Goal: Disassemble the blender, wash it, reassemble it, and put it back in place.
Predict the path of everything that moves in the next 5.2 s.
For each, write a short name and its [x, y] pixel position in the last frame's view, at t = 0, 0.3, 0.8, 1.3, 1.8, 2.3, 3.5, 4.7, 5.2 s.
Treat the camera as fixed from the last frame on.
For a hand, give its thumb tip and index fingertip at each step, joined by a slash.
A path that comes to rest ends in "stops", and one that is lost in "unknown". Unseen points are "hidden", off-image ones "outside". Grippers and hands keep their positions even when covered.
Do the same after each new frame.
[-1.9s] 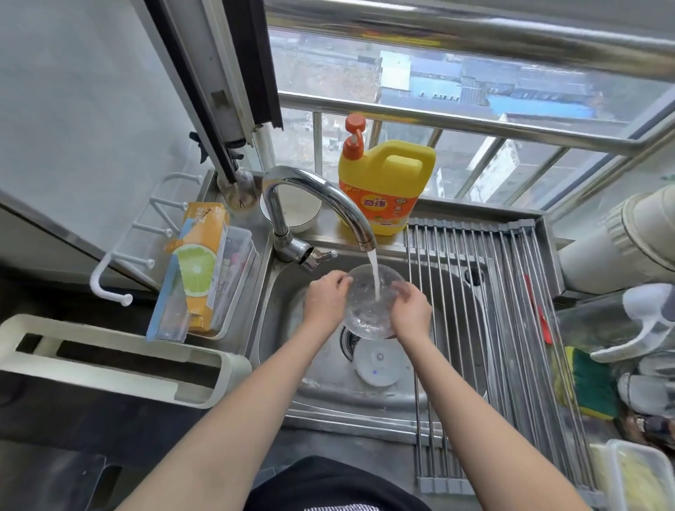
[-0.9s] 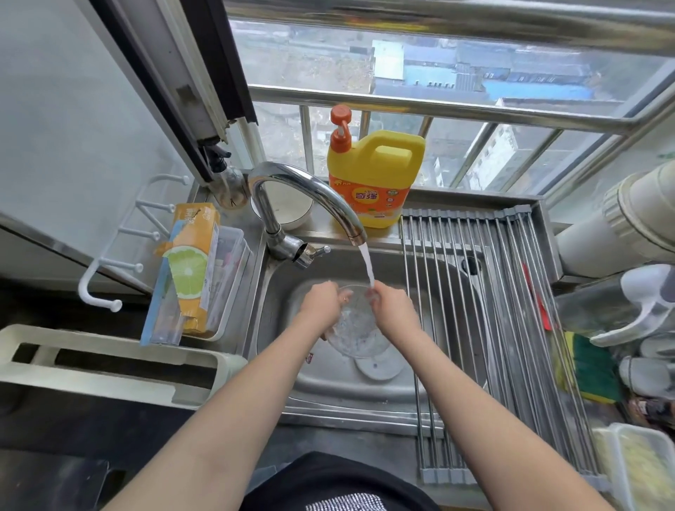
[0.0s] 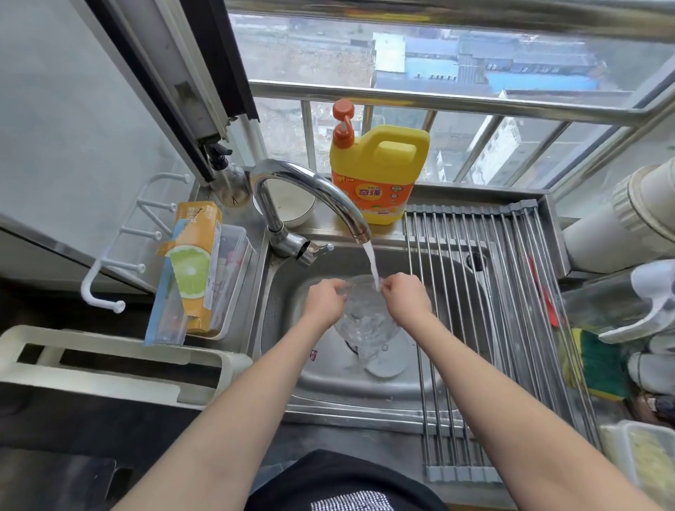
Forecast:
clear plastic blender bowl: [366, 311] [366, 295] [378, 279] [360, 275] [359, 310] [364, 304] [377, 284] [450, 263] [453, 266]
round white blender lid: [386, 356] [386, 356] [386, 356] [386, 356] [386, 356] [386, 356] [386, 356] [386, 356] [377, 346]
left hand: [342, 296]/[347, 286] [347, 324]/[351, 305] [344, 269]/[342, 263] [357, 278]/[356, 276] [332, 282]/[329, 283] [335, 312]/[346, 305] [365, 266]/[352, 252] [375, 271]/[384, 271] [349, 293]/[355, 288]
right hand: [388, 285]/[385, 298] [397, 297]/[389, 282] [399, 300]/[394, 290] [393, 264]/[391, 249] [382, 304]/[382, 295] [384, 297]/[387, 300] [382, 279]/[394, 262] [430, 278]/[477, 240] [374, 345]/[382, 324]

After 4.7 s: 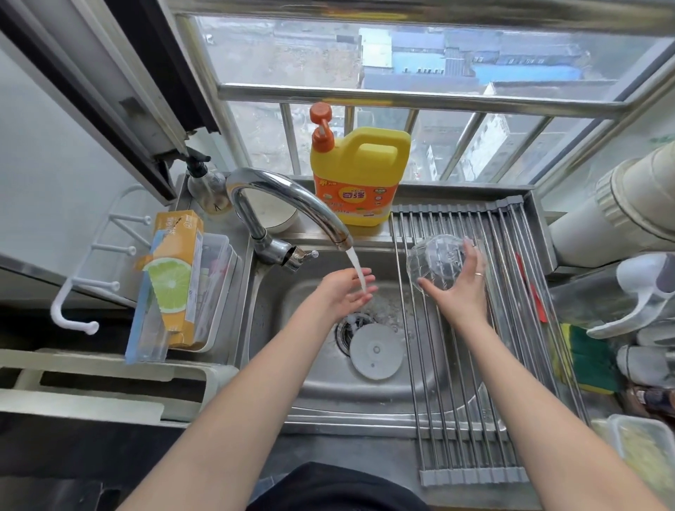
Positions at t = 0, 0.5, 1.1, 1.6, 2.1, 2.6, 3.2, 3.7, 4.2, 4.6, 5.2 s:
round white blender lid: [377, 351] [367, 350] [368, 350] [346, 294] [356, 276] [359, 298] [363, 286] [366, 264] [367, 273] [359, 277] [360, 280]
left hand: [362, 275]/[372, 275] [338, 298]/[344, 292] [301, 324]/[308, 319] [319, 270]/[327, 279] [350, 261]/[352, 253] [354, 254]/[354, 269] [348, 254]/[352, 265] [353, 241]/[352, 246] [337, 247]/[339, 265] [328, 249]/[327, 272] [339, 259]/[350, 270]
right hand: [418, 279]/[463, 239] [364, 349]/[373, 327] [348, 364]/[370, 318] [371, 269]/[370, 283] [389, 250]/[376, 262] [370, 254]/[365, 263] [373, 253]/[375, 265] [386, 248]/[377, 262] [397, 245]/[380, 280] [430, 265]/[421, 286] [365, 282]/[378, 281]

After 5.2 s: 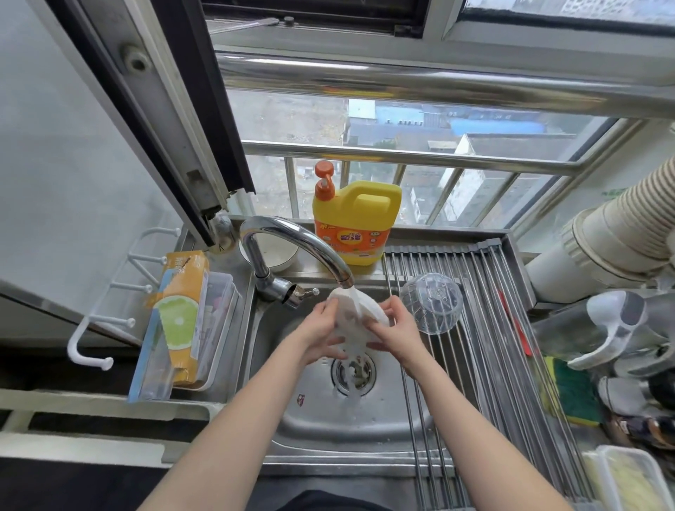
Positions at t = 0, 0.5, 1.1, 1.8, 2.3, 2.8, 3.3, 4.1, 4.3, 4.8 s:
round white blender lid: [359, 316] [366, 324] [356, 323] [365, 312] [353, 323] [385, 339] [417, 342] [445, 377] stops
left hand: [338, 296]/[347, 306] [365, 323]/[372, 318] [347, 298]/[342, 294] [336, 291]/[345, 309] [338, 294]/[348, 304] [343, 323]/[353, 336] [347, 325]/[362, 333] [313, 342]/[322, 340] [303, 353]/[312, 346] [309, 363]/[319, 358]
right hand: [363, 318]/[375, 316] [377, 300]/[380, 304] [378, 318]/[365, 317] [390, 287]/[361, 292] [335, 325]/[346, 289] [376, 372]/[357, 307] [399, 394]/[391, 317] [355, 373]/[354, 373] [356, 376]/[357, 376] [349, 366]/[348, 367]

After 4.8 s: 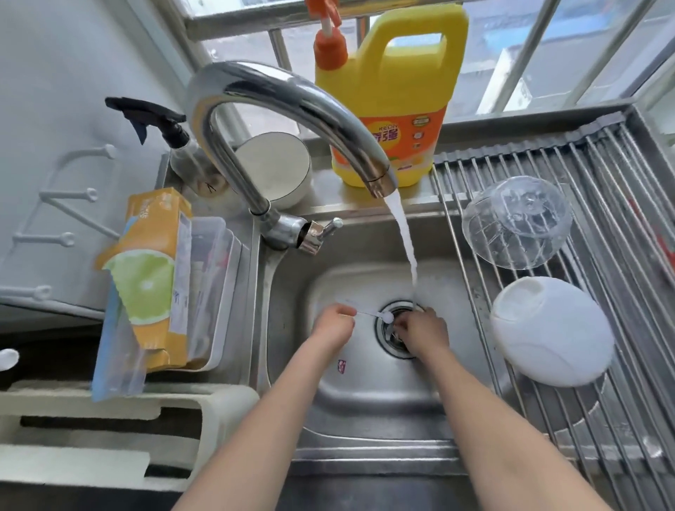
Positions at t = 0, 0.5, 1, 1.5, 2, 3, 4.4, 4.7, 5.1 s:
blender blade with white shaft: [395, 333] [406, 313] [404, 306] [396, 300] [401, 285] [397, 260] [410, 275] [418, 262] [399, 259]
left hand: [346, 324]/[358, 316] [358, 320]/[371, 313] [380, 313]/[388, 312] [389, 295]/[388, 295] [393, 271]/[392, 270] [399, 248]/[378, 247] [381, 242]/[383, 246] [366, 236]/[388, 246] [390, 265]/[392, 270]
right hand: [398, 322]/[396, 324] [421, 307]/[412, 303] [424, 302]/[422, 300] [414, 340]/[413, 336] [404, 326]/[394, 324] [397, 258]/[400, 259] [424, 279]/[407, 279] [437, 252]/[427, 247] [413, 267]/[410, 250]

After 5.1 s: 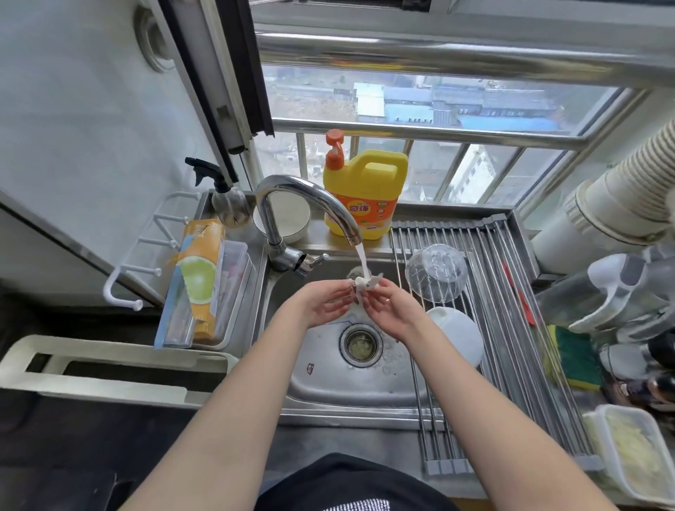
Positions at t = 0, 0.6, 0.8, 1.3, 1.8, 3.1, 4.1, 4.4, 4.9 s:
blender blade with white shaft: [361, 283] [386, 287] [451, 312] [469, 396] [462, 404] [430, 385] stops
small white plastic spoon: [339, 320] [339, 320] [339, 320] [339, 320] [339, 320] [339, 320] [341, 320] [366, 289] [369, 298]
left hand: [355, 286]/[356, 289] [337, 289]/[342, 288] [349, 299]/[351, 299] [382, 311]/[386, 316] [372, 323]/[377, 325] [314, 329]/[316, 326] [333, 305]/[328, 311] [356, 312]/[363, 320] [372, 307]/[371, 325]
right hand: [368, 289]/[367, 278] [396, 285]/[400, 286] [446, 307]/[452, 309] [453, 391]/[455, 388] [444, 385]/[448, 384] [368, 312]/[359, 304] [355, 318]/[340, 319] [372, 276]/[372, 282] [376, 272]/[368, 278]

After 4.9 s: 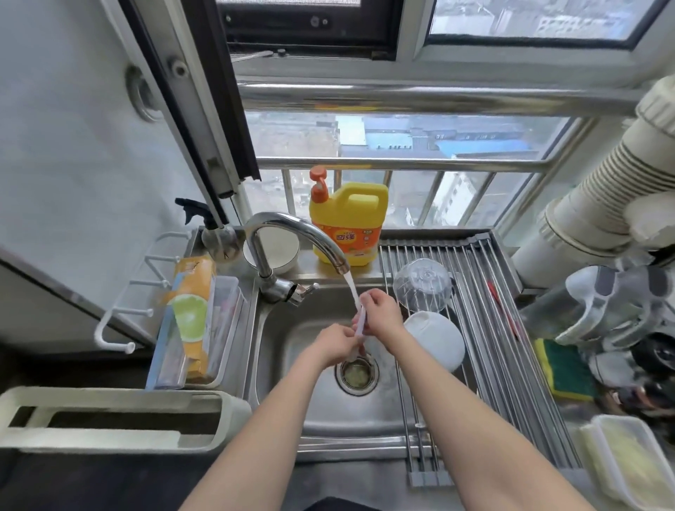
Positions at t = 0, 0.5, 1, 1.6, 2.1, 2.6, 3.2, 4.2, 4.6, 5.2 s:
clear plastic blender bowl: [423, 286] [423, 286] [423, 286] [423, 286] [423, 286] [423, 286] [423, 286] [423, 286] [420, 283] [388, 271]
small white plastic spoon: [360, 325] [360, 339] [345, 308] [344, 308] [329, 290] [314, 275] [349, 317] [431, 386] stops
chrome faucet handle: [305, 291] [305, 291] [305, 291] [305, 291] [298, 290] [289, 281] [298, 285] stops
left hand: [365, 333]/[364, 351] [362, 344]/[367, 350] [353, 310]/[358, 295] [336, 310]/[336, 319] [309, 295]/[318, 289] [303, 274]/[305, 276] [343, 326]/[339, 311] [374, 364]/[379, 355] [351, 350]/[355, 340] [344, 304]/[341, 310]
right hand: [366, 298]/[359, 304] [347, 303]/[341, 311] [352, 307]/[338, 305] [355, 300]/[344, 298] [362, 306]/[346, 307] [367, 324]/[348, 322] [359, 306]/[358, 307] [463, 360]/[476, 366] [401, 308]/[428, 264] [373, 261]/[404, 236]

